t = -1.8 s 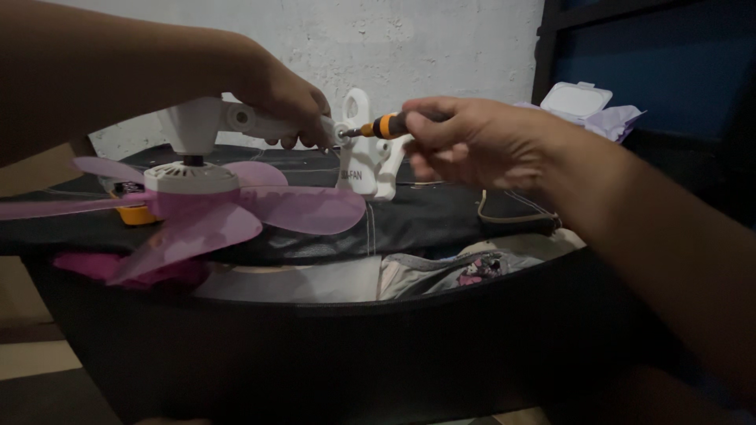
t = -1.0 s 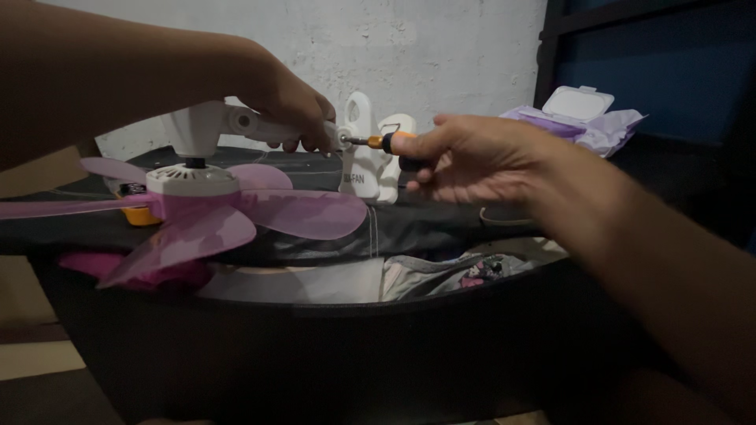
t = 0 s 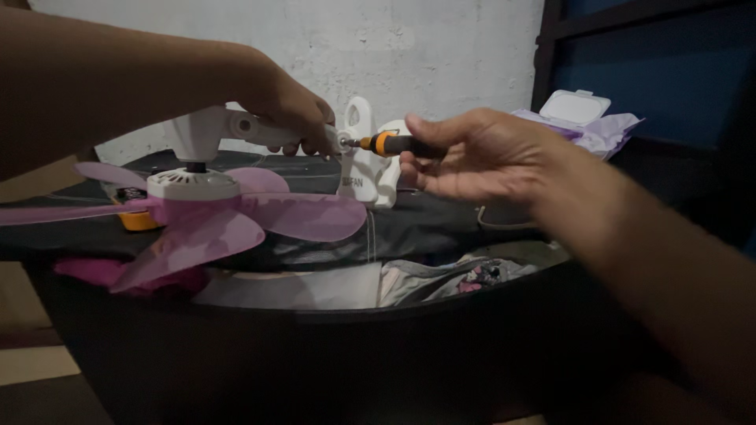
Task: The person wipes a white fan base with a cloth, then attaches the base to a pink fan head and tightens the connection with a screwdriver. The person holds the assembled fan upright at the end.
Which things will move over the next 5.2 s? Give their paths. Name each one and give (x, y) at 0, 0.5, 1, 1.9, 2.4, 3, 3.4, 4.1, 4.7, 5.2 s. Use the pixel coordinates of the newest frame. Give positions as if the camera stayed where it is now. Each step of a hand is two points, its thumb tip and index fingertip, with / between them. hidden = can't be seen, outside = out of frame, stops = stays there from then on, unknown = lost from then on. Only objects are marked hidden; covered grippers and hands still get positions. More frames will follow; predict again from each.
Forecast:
pink fan head: (194, 188) (193, 190) (193, 203) (210, 229) (215, 207) (251, 241) (227, 231) (229, 232) (238, 234) (249, 259)
white clip fan base: (367, 165) (367, 165) (367, 165) (361, 166) (350, 109) (362, 171) (372, 172) (368, 172) (366, 176) (365, 182)
orange and black T-handle screwdriver: (391, 144) (400, 137) (386, 154) (378, 167) (379, 83) (416, 151) (421, 157) (410, 167) (414, 168) (419, 170)
left hand: (327, 155)/(315, 154) (322, 157)/(313, 153) (327, 159)/(310, 155) (326, 152)/(313, 152) (318, 87)/(303, 91) (351, 139)/(334, 139) (355, 137)/(338, 131) (353, 142)/(340, 139) (351, 145)/(338, 142) (360, 157)/(345, 149)
right hand: (421, 122)/(414, 152) (420, 112)/(426, 160) (392, 159)/(413, 179) (374, 163)/(377, 170) (363, 94)/(380, 83) (424, 140)/(416, 154) (406, 173)/(412, 163) (416, 155)/(418, 169) (408, 187)/(410, 171) (393, 180)/(415, 174)

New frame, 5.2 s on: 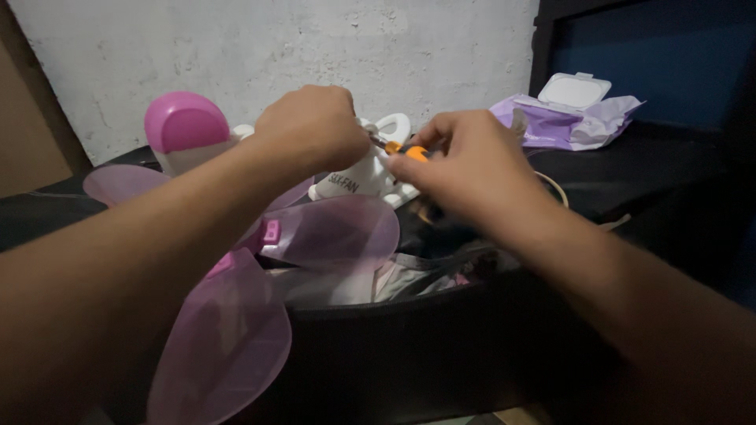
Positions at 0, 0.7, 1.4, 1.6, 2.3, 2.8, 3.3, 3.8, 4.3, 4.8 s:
pink fan head: (246, 250) (228, 229) (218, 207) (217, 203) (212, 209) (210, 209) (214, 213) (218, 213) stops
white clip fan base: (361, 169) (384, 161) (394, 152) (397, 155) (414, 152) (411, 144) (410, 132) stops
orange and black T-handle screwdriver: (416, 155) (439, 126) (437, 121) (440, 107) (428, 107) (467, 102) (431, 168) (428, 164) (425, 162) (420, 166)
left hand: (355, 143)/(339, 135) (360, 118)/(339, 114) (360, 124)/(347, 125) (363, 129)/(350, 124) (357, 150)/(350, 143) (366, 149)/(385, 90) (367, 146)/(386, 85) (368, 143)/(385, 83) (368, 143)/(383, 83) (361, 146)/(383, 83)
right hand: (389, 167)/(412, 159) (422, 151)/(405, 114) (440, 140)/(415, 73) (447, 134)/(390, 78) (456, 117)/(382, 104) (451, 124)/(449, 107) (428, 184)/(419, 152) (416, 184)/(412, 156) (416, 177)/(409, 147) (424, 147)/(407, 166)

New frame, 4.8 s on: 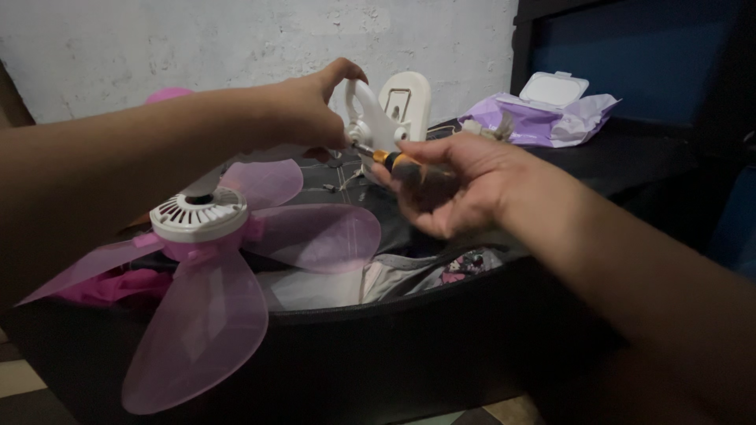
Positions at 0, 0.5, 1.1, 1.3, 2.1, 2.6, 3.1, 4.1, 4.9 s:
white clip fan base: (387, 129) (386, 126) (381, 121) (383, 121) (378, 119) (377, 113) stops
orange and black T-handle screwdriver: (400, 165) (404, 154) (401, 140) (407, 139) (402, 131) (400, 133) (408, 131) (401, 130) (400, 122)
left hand: (341, 146)/(362, 85) (341, 147)/(362, 84) (338, 142)/(351, 82) (340, 141)/(352, 79) (336, 141)/(348, 77) (330, 136)/(342, 70) (332, 134)/(345, 66) stops
right hand: (404, 147)/(388, 166) (407, 135)/(396, 155) (425, 132)/(414, 128) (430, 101)/(435, 143) (428, 128)/(433, 155) (442, 109)/(429, 140) (453, 100)/(441, 139) (435, 92)/(434, 162) (428, 99)/(423, 149)

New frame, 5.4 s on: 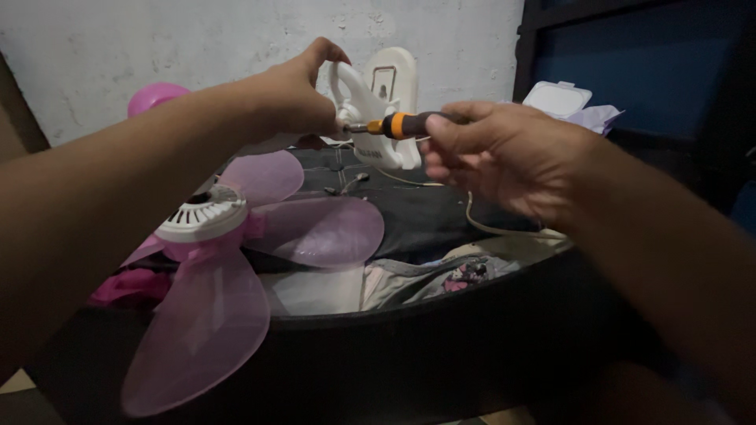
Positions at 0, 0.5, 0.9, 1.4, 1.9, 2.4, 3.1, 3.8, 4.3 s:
white clip fan base: (377, 110) (381, 115) (378, 113) (377, 111) (378, 112) (380, 121) (378, 131) (379, 129) (367, 159)
orange and black T-handle screwdriver: (402, 125) (408, 135) (394, 126) (408, 136) (400, 127) (408, 152) (405, 148) (403, 145) (397, 135)
left hand: (346, 135)/(350, 68) (340, 135)/(348, 73) (344, 135)/(352, 70) (340, 132)/(349, 70) (337, 135)/(346, 73) (337, 138)/(351, 76) (337, 145)/(351, 89) (334, 141)/(343, 76) (340, 141)/(341, 84)
right hand: (430, 120)/(419, 125) (436, 111)/(436, 155) (417, 120)/(396, 128) (443, 107)/(426, 144) (416, 97)/(408, 146) (442, 134)/(431, 162) (437, 125)/(436, 159) (444, 124)/(429, 109) (423, 152)/(416, 125)

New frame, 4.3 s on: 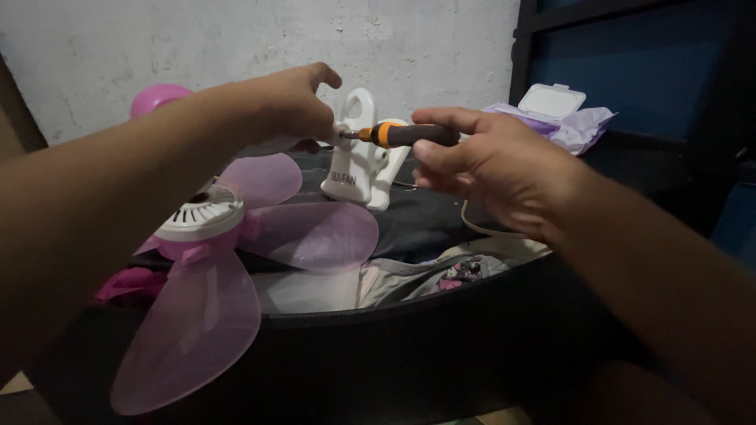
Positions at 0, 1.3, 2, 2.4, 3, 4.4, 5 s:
pink fan head: (201, 218) (175, 220) (156, 211) (134, 218) (140, 218) (144, 228) (141, 226)
white clip fan base: (363, 158) (361, 160) (360, 161) (358, 152) (360, 150) (357, 144) (353, 141)
orange and black T-handle screwdriver: (392, 135) (389, 141) (379, 153) (369, 175) (370, 169) (371, 173) (356, 170)
left hand: (335, 140)/(337, 83) (323, 148)/(340, 85) (303, 150)/(294, 155) (303, 161)/(299, 166) (303, 163)/(294, 170) (303, 174)/(296, 178) (307, 173)/(297, 181)
right hand: (418, 152)/(411, 125) (415, 86)/(412, 171) (407, 97)/(408, 176) (409, 138)/(412, 129) (394, 199)/(393, 143) (348, 180)/(343, 185) (355, 152)/(341, 158)

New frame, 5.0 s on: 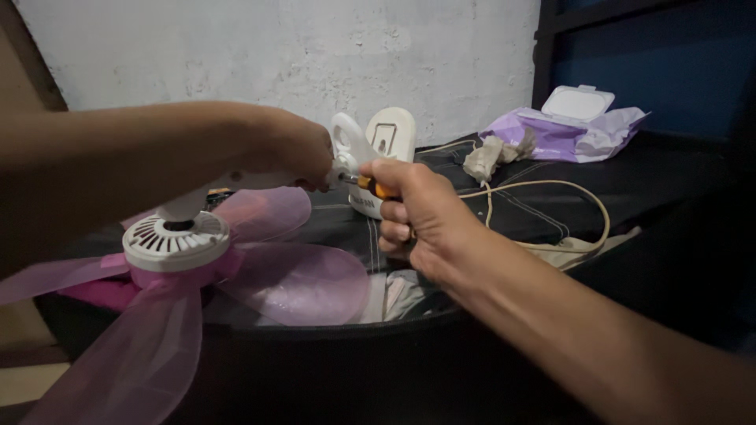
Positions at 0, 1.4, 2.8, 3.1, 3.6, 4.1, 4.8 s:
pink fan head: (177, 244) (186, 243) (188, 246) (189, 243) (197, 244) stops
orange and black T-handle screwdriver: (378, 187) (391, 197) (393, 187) (397, 180) (396, 167) (388, 172) (392, 165)
right hand: (376, 169)/(362, 175) (380, 219)/(370, 179) (373, 196)/(371, 180) (372, 184)/(366, 181) (372, 179)/(368, 167) (358, 182)/(349, 168) (365, 170)/(351, 169)

